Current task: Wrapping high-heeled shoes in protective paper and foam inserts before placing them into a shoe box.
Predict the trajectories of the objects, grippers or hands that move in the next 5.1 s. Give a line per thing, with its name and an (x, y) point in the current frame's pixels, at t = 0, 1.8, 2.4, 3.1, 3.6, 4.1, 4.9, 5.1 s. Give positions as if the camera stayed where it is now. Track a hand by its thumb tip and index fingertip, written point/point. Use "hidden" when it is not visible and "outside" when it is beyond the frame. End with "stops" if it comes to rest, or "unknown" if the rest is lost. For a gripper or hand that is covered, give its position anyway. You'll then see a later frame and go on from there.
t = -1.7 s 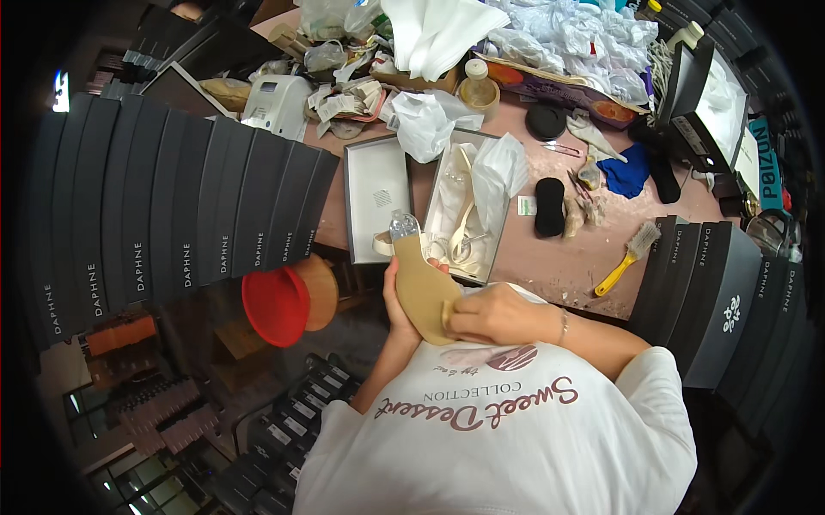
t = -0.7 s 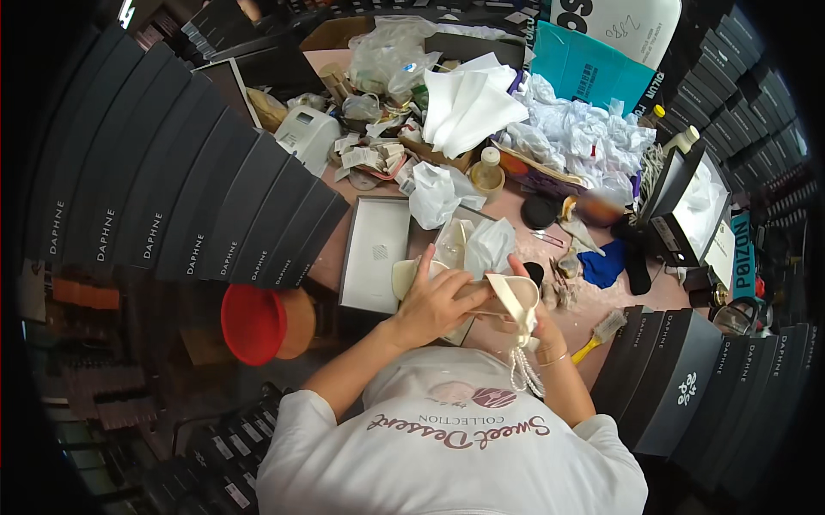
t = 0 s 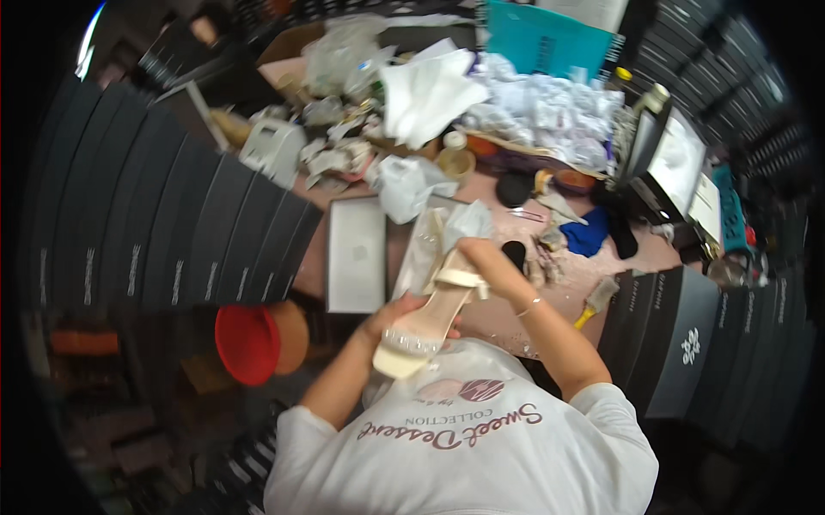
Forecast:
cream high-heeled sandal: (432, 315) (353, 245) (357, 252) (362, 229) stops
white tissue paper sheet: hidden hidden (498, 136) (461, 209) (431, 265) (389, 274) (401, 306) (453, 315)
left hand: (405, 287)/(442, 291) (357, 268)/(346, 257) (365, 264)/(350, 254) (458, 211)/(428, 171) (360, 228)/(364, 224) (333, 254)/(350, 245) (414, 317)/(416, 309) (417, 310)/(419, 297)
right hand: (462, 245)/(455, 251) (460, 152)/(481, 148) (470, 145)/(487, 139) (473, 191)/(476, 189) (477, 286)/(475, 266) (469, 271)/(461, 270) (449, 290)/(453, 305) (506, 257)/(495, 270)

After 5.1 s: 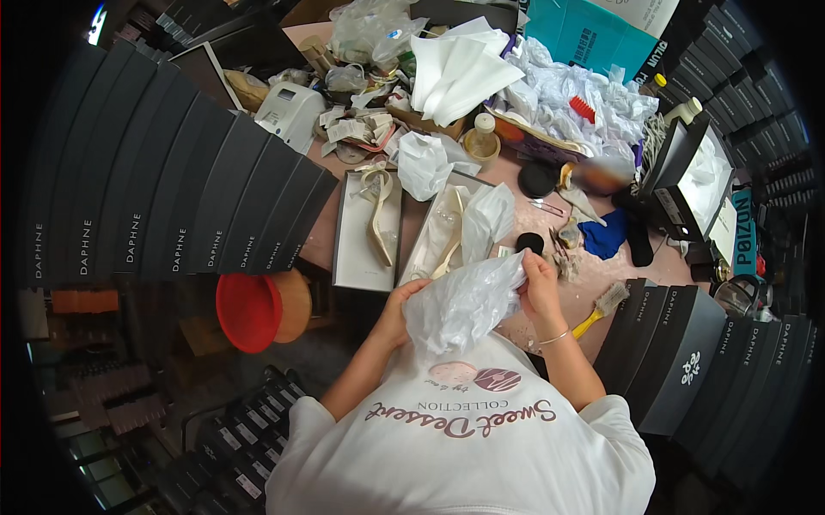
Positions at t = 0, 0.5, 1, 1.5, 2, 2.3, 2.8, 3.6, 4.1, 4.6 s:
white tissue paper sheet: (464, 303) (473, 259) (550, 257) (553, 245) (506, 296) (495, 249) (451, 255) (459, 267) (473, 261) (482, 270)
translucent white wrapping sheet: hidden hidden (382, 206) (378, 225) stops
crumpled white tissue paper: hidden hidden hidden hidden hidden hidden (612, 144) (609, 138) (563, 106) (457, 222)
left hand: (428, 293)/(431, 279) (443, 289)/(443, 276) (351, 217)/(350, 210) (495, 284)/(479, 230) (481, 305)/(486, 287) (435, 257)/(445, 228) (447, 234)/(445, 225) (449, 244)/(447, 234) (459, 243)/(457, 230) (467, 242)/(472, 229)
right hand: (525, 250)/(513, 261) (474, 274)/(482, 254) (588, 232)/(576, 223) (548, 220)/(531, 208) (515, 308)/(508, 275) (532, 271)/(523, 258) (607, 141)/(623, 118) (615, 135)/(626, 114) (570, 90)/(570, 94) (476, 229)/(478, 223)

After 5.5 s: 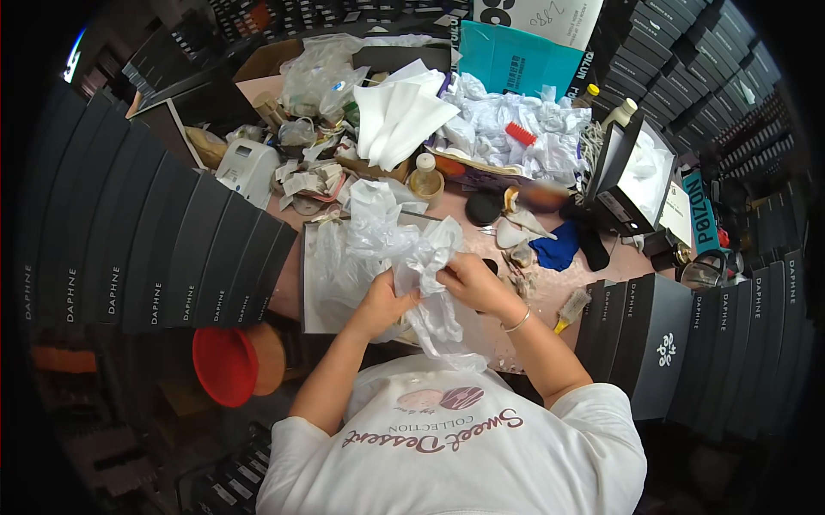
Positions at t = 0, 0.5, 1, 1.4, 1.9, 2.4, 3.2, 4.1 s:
white tissue paper sheet: (432, 303) (430, 300) (432, 293) (424, 298) (424, 284) (439, 302) (416, 319) (416, 318)
left hand: (419, 285)/(424, 271) (408, 281)/(414, 259) (409, 281)/(411, 252) (389, 281)/(413, 266) (389, 275)/(402, 260) (419, 281)/(431, 249) (409, 294)/(416, 286) (411, 311)/(415, 296)
right hand: (438, 275)/(436, 266) (446, 251)/(441, 244) (456, 255)/(451, 243) (503, 265)/(494, 234) (463, 270)/(456, 248) (452, 303)/(443, 266) (445, 303)/(432, 277) (439, 329)/(426, 279)

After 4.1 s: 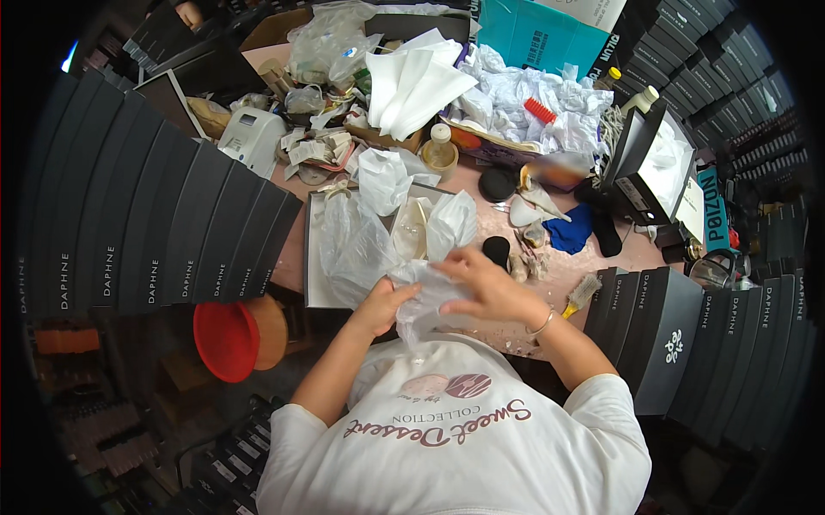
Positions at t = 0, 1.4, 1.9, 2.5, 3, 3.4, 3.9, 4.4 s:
white tissue paper sheet: (425, 296) (421, 287) (426, 289) (422, 286) (468, 288) (475, 296) (483, 306) (490, 315)
translucent white wrapping sheet: (356, 247) (356, 247) (374, 249) (410, 260) (489, 290) (507, 309) (491, 313) (453, 317)
left hand: (420, 289)/(425, 273) (400, 291)/(421, 262) (416, 291)/(425, 280) (420, 286)/(418, 267) (448, 267)/(445, 245) (463, 337)/(469, 330) (445, 360)/(442, 359) (409, 271)/(422, 284)
right hand: (449, 309)/(437, 256) (452, 297)/(439, 265) (458, 285)/(448, 267) (443, 306)/(442, 257) (465, 292)/(469, 262) (485, 345)/(482, 324) (483, 352)/(480, 335) (484, 318)/(483, 307)

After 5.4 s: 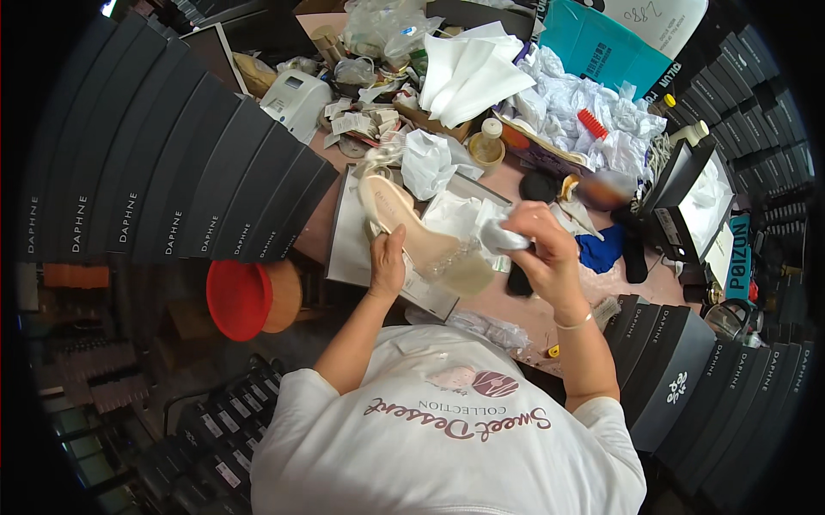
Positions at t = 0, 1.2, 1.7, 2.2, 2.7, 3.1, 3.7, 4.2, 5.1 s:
cream high-heeled sandal: (419, 238) (445, 291) (433, 271) (439, 240) (435, 237) (435, 237) (435, 237) hidden hidden
white tissue paper sheet: (503, 237) (445, 325) (442, 307) (437, 290) (437, 274) hidden hidden hidden hidden
translucent white wrapping sheet: (483, 331) (483, 331) (483, 331) (479, 327) (535, 300) (440, 218) (448, 194) stops
white tissue paper sheet: hidden hidden hidden (619, 158) (619, 158) (608, 160) (614, 133) (516, 215) (455, 204)
left hand: (399, 230)/(417, 232) (430, 266)/(454, 274) (426, 238)/(450, 248) (456, 269)/(453, 242) (476, 313)/(473, 313) (405, 237)/(401, 225) (516, 221)/(522, 204) (498, 178)/(501, 175) (458, 167)/(463, 170)
right hand: (502, 254)/(499, 230) (426, 350)/(440, 310) (443, 327)/(450, 295) (497, 344)/(494, 334) (532, 277)/(532, 268) (621, 173)/(629, 164) (628, 149)/(634, 144) (534, 259)/(538, 244) (489, 260)/(494, 265)

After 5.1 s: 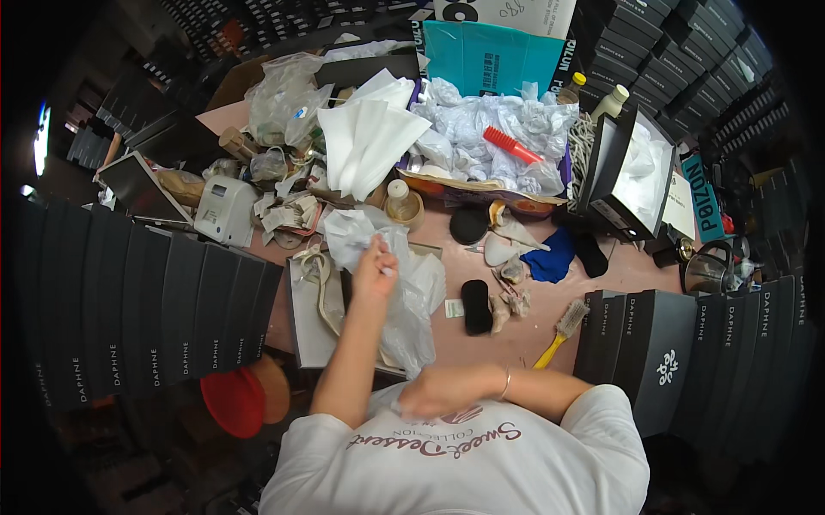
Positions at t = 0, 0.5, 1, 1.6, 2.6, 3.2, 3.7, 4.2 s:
white tissue paper sheet: (389, 270) (412, 281) (463, 302) (451, 315) (409, 345) (375, 328) (405, 356) (398, 332)
left hand: (379, 237)/(386, 237) (424, 292)/(424, 279) (442, 345)/(443, 346) (428, 360)/(429, 352) (369, 317)/(374, 307) (343, 326)/(342, 310) (355, 328)/(365, 307) (340, 335)/(359, 316)
right hand: (423, 324)/(431, 325) (478, 165)/(485, 130) (478, 258)/(469, 260) (459, 296)/(452, 294) (417, 310)/(417, 302) (417, 321)/(423, 316) (393, 348)/(391, 326) (436, 359)/(439, 354)

